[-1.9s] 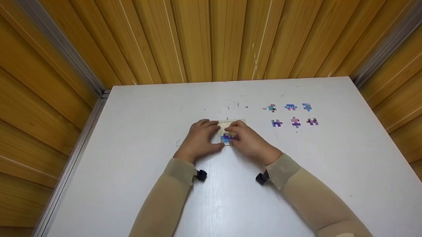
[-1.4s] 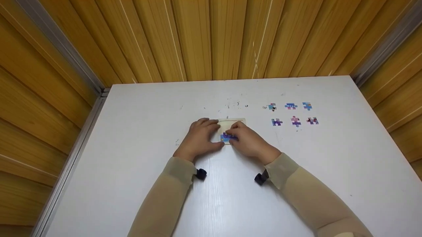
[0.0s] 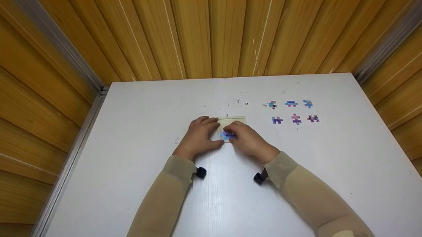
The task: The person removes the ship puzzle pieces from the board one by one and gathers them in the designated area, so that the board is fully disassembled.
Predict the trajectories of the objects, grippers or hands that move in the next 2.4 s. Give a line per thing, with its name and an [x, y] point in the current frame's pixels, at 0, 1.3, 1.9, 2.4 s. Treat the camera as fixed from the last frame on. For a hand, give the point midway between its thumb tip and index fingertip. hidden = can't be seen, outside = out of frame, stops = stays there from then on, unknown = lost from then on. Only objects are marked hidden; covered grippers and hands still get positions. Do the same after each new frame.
blue and purple corner puzzle piece with yellow spot: [225, 136] [225, 135] [225, 133] [234, 124]
right hand: [230, 136] [229, 136] [229, 134] [240, 127]

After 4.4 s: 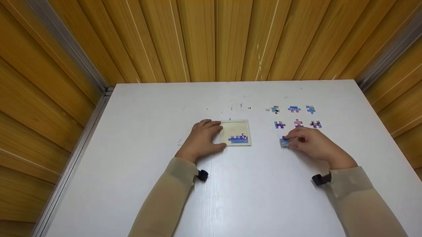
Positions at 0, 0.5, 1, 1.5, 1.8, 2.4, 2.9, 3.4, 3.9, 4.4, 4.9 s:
right hand: [290, 144] [290, 145] [290, 144] [290, 145] [290, 145] [284, 140] [265, 124] [251, 125] [245, 130] [240, 136] [238, 141]

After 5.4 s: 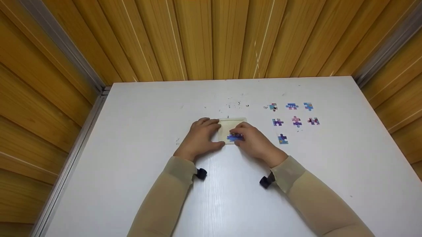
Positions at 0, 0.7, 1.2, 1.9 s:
wide blue and purple edge puzzle piece: [233, 138] [233, 138] [234, 138] [239, 132]
right hand: [236, 139] [235, 139] [236, 139] [243, 132]

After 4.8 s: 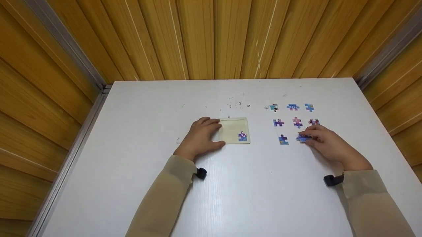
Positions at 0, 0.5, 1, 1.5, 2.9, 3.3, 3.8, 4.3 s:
right hand: [307, 140] [306, 141] [306, 140] [299, 129] [245, 130] [243, 136] stops

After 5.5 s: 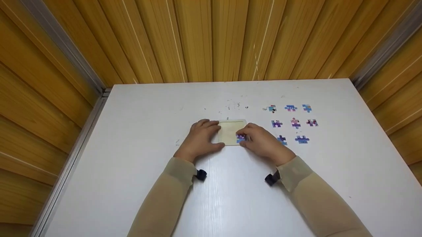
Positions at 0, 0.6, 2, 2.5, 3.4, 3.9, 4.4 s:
blue and purple corner puzzle piece with red-white detail: [241, 138] [241, 138] [311, 124] [319, 129] [318, 138] stops
right hand: [241, 141] [241, 139] [310, 126] [319, 131] [320, 142] stops

